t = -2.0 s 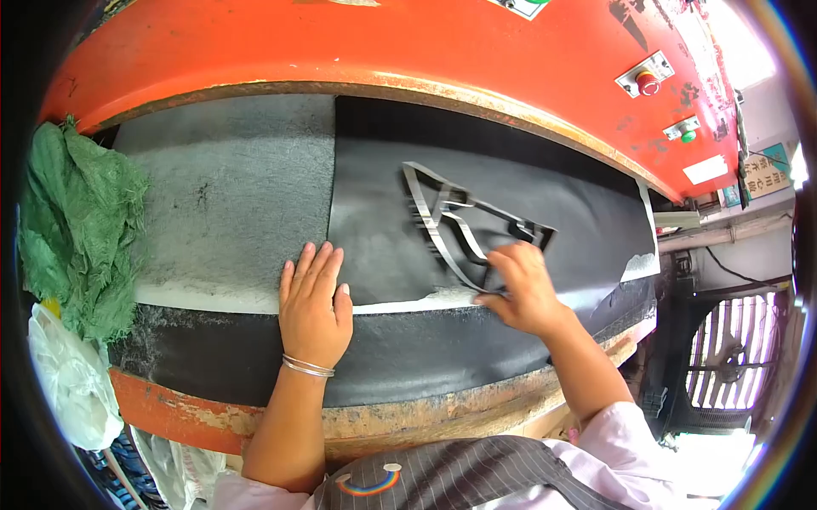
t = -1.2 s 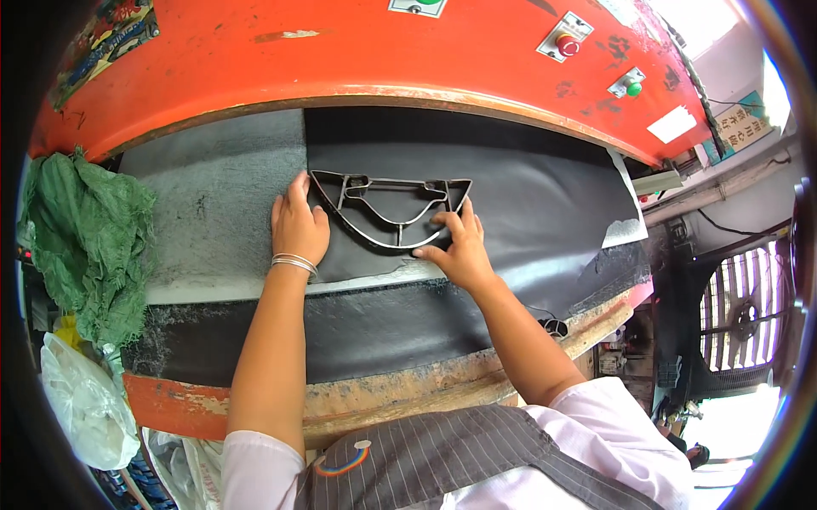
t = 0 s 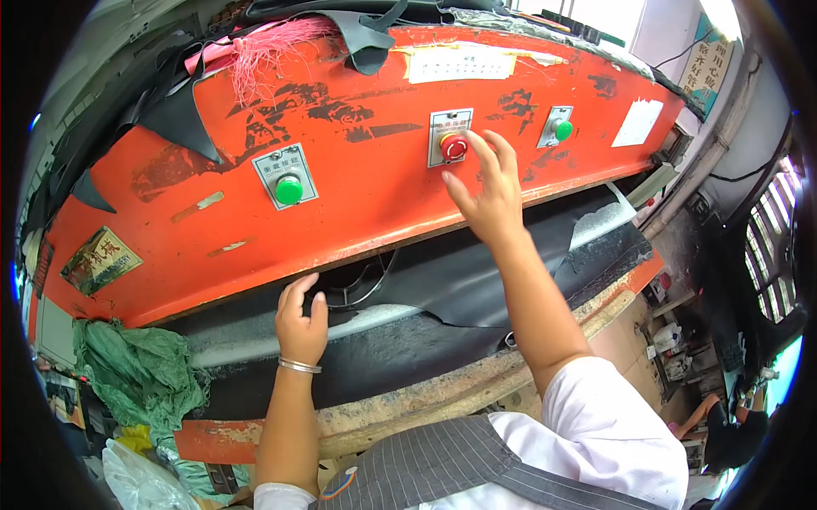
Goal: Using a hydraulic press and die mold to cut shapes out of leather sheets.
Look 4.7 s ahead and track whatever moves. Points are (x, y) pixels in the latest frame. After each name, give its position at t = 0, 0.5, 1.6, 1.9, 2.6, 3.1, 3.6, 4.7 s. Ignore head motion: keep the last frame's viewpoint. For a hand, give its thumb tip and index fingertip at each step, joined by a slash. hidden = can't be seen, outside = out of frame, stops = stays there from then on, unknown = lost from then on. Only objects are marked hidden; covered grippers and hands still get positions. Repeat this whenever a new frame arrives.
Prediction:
curved metal cutting die: (354, 277) hidden hidden hidden (353, 311) (396, 267) (383, 274) (380, 280)
sliding press table with wooden handle: (402, 347) (402, 347) (379, 319) (386, 331) (397, 382) stops
left hand: (317, 298)/(310, 280) (324, 197)/(313, 217) (360, 386)/(355, 393) (370, 397)/(363, 404) (353, 371)/(345, 349) (343, 326)/(327, 302) (322, 319)/(315, 313) (314, 320)/(305, 314)
right hand: (448, 179)/(467, 143) (559, 96)/(585, 83) (405, 410)/(391, 382) (418, 411)/(409, 392) (327, 322)/(327, 313) (425, 240)/(432, 237) (440, 273)/(439, 245) (464, 278)/(473, 241)

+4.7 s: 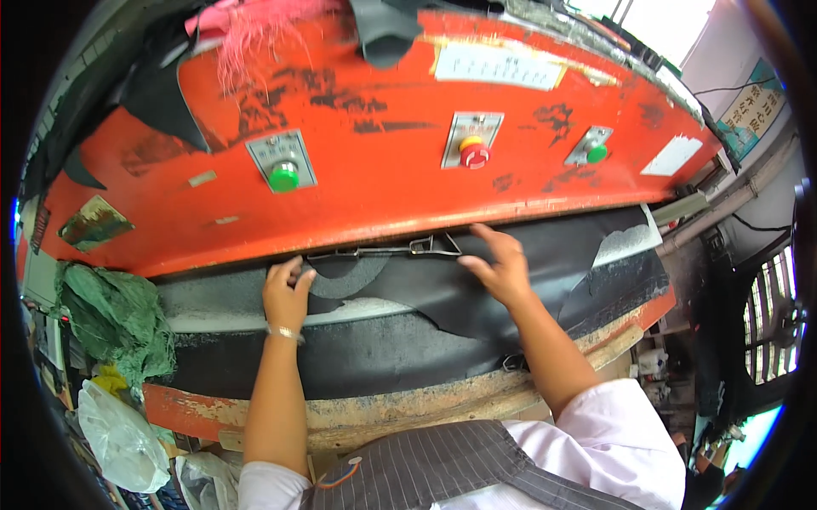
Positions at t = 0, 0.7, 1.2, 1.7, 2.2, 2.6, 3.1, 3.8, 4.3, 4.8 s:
curved metal cutting die: (386, 247) (392, 241) (396, 237) (398, 249) (397, 274) (541, 300) (502, 243) (499, 237) (498, 242) (542, 227)
sliding press table with wooden handle: (402, 344) (425, 324) (415, 325) (416, 356) (441, 352) stops
left hand: (311, 276)/(303, 269) (400, 390)/(391, 396) (405, 415)/(397, 411) (354, 253)/(340, 236) (340, 288)/(338, 260) (485, 368)/(476, 365) (470, 288)/(462, 273) (476, 289)/(470, 276) (476, 297)/(470, 280) (312, 174)/(314, 184)
right hand: (471, 262)/(488, 226) (492, 343)/(492, 296) (462, 388)/(475, 379) (418, 417)/(419, 403) (412, 381)/(409, 356) (548, 377)/(505, 279) (516, 278)/(497, 213) (513, 280)/(526, 246) (514, 280)/(529, 262) (587, 132)/(617, 111)

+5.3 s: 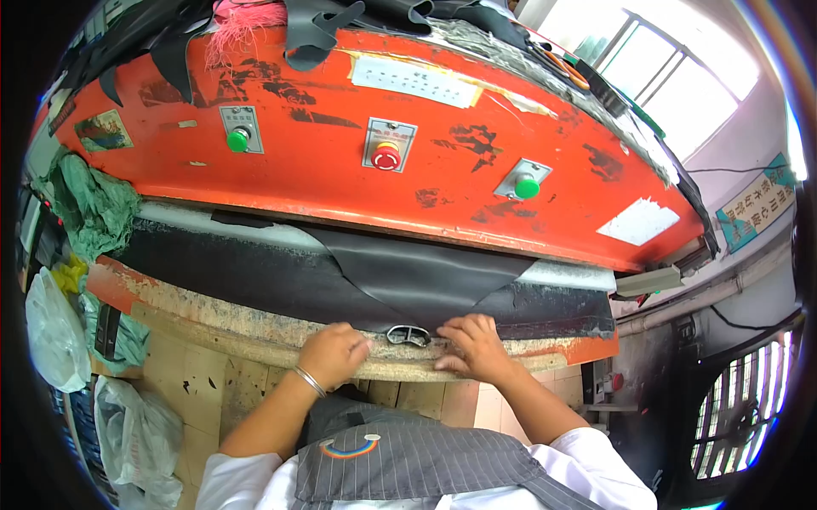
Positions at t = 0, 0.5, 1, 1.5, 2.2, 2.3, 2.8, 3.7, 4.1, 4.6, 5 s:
curved metal cutting die: (413, 237) (413, 237) (423, 279) (470, 251) (481, 242) (481, 241) (472, 251) hidden hidden (478, 263) (527, 311)
sliding press table with wooden handle: (364, 293) (366, 298) (363, 355) (363, 355) (363, 355) (363, 355) (363, 355) (375, 309) (377, 301) (345, 342) (402, 344)
left hand: (368, 341)/(355, 347) (376, 364)/(368, 366) (395, 333)/(390, 305) (386, 294)/(378, 265) (367, 263)/(364, 258) (367, 263)/(363, 257) (361, 259)/(355, 243) (438, 380)/(437, 376) (441, 382)/(434, 373) (408, 406)/(386, 383) (414, 377)/(397, 358)
right hand: (438, 362)/(443, 327) (447, 382)/(448, 360) (376, 282)/(371, 277) (492, 226)/(492, 222) (475, 289)/(488, 248) (475, 286)/(488, 248) (477, 290)/(498, 247) (450, 388)/(458, 363) (449, 394)/(454, 372) (452, 280)/(476, 234) (479, 296)/(492, 261)

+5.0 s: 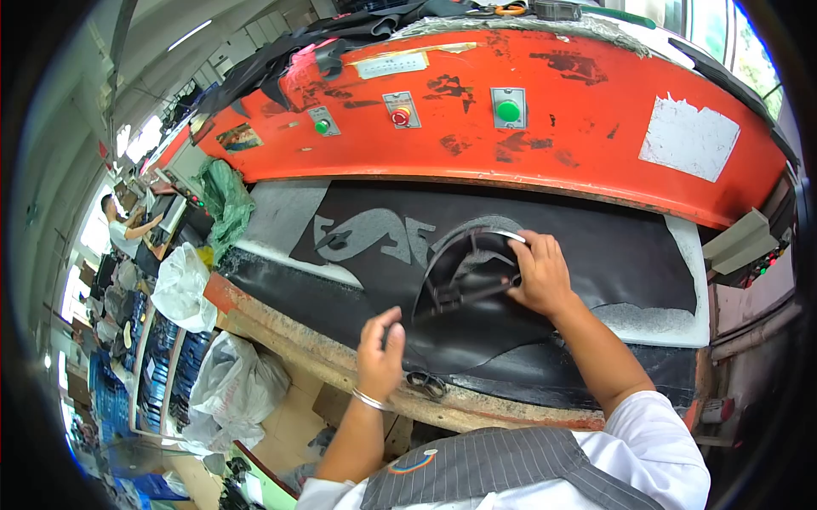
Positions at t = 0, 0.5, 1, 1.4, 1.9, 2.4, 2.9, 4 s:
curved metal cutting die: (470, 270) (510, 363) (448, 321) (417, 328) (592, 282) (581, 252) (585, 257) hidden
black cut leather pieces: hidden (489, 341) (396, 318) (375, 329) (348, 319) (378, 315) stops
left hand: (401, 328)/(400, 313) (492, 335)/(507, 352) (423, 324)/(442, 326) (363, 309)/(375, 320) (325, 297)/(329, 306) (520, 271)/(513, 253) (546, 280)/(543, 268) (322, 180)/(298, 176)
right hand: (510, 280)/(515, 242) (528, 354)/(518, 348) (421, 395)/(469, 310) (415, 391)/(432, 316) (575, 354)/(597, 281) (584, 290)/(565, 245) (589, 294)/(606, 274) (527, 197)/(545, 170)

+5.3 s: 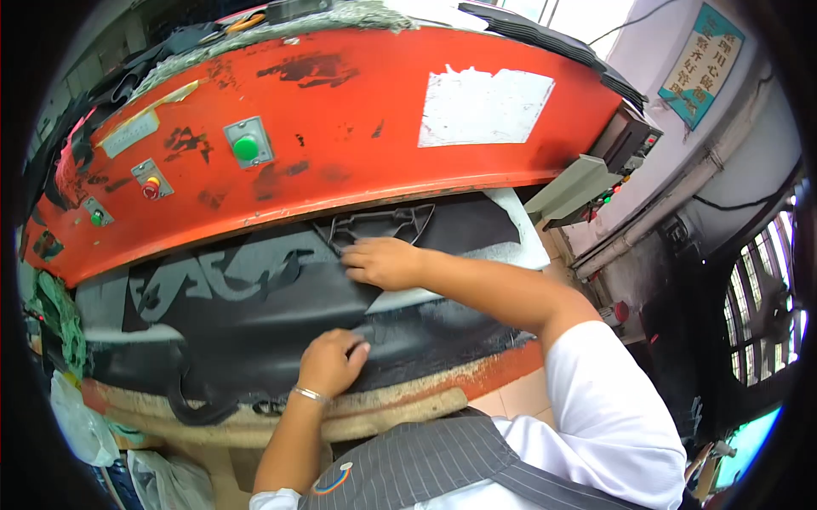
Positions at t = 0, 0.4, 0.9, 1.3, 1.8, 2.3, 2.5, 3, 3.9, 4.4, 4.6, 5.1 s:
curved metal cutting die: (375, 231) (381, 243) (404, 234) (406, 236) (416, 234) (418, 236) (417, 241) hidden hidden (402, 213) (407, 243) (431, 236)
sliding press table with wooden handle: (319, 347) (319, 347) (319, 347) (319, 347) (319, 347) (319, 347) (319, 347) (319, 347) (313, 357) (339, 337) (361, 368) (361, 368)
left hand: (365, 356)/(355, 352) (348, 333)/(343, 317) (351, 287)/(338, 268) (343, 275)/(335, 268) (345, 273)/(339, 270) (349, 272)/(345, 270) (350, 273)/(347, 269) (161, 273)/(143, 267) (372, 412)/(368, 404) (357, 388)/(347, 394) (328, 313)/(324, 305) (320, 282)/(318, 262)
right hand: (367, 297)/(363, 290) (364, 246)/(360, 242) (435, 221)/(441, 219) (442, 226)/(447, 210) (466, 259)/(468, 229) (470, 260)/(474, 230) (467, 260)/(472, 230) (372, 264)/(385, 225) (393, 423)/(387, 397) (402, 356)/(399, 332) (428, 271)/(434, 228) (459, 267)/(473, 234)

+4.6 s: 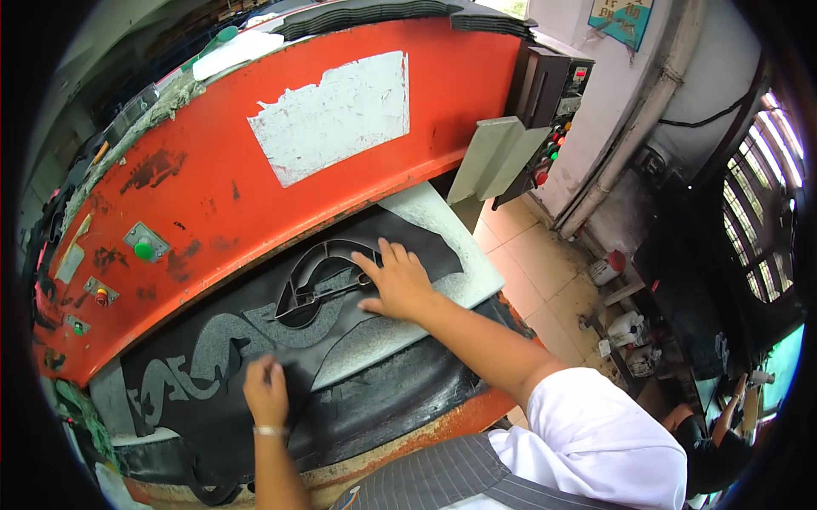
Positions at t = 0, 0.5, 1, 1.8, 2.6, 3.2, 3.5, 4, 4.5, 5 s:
curved metal cutting die: (329, 278) (349, 265) (376, 234) (376, 240) (363, 221) (372, 230) (374, 236) (368, 240) (366, 228) (329, 368)
left hand: (275, 365)/(270, 357) (268, 332)/(263, 313) (271, 336)/(265, 318) unknown
right hand: (360, 300)/(354, 254) (390, 290)/(399, 248) (395, 270)/(416, 241) (431, 295)/(435, 277) (401, 287)/(393, 258) (416, 294)/(408, 268) (426, 293)/(420, 271) (407, 282)/(411, 236) (386, 261)/(402, 225) (388, 391)/(378, 361)

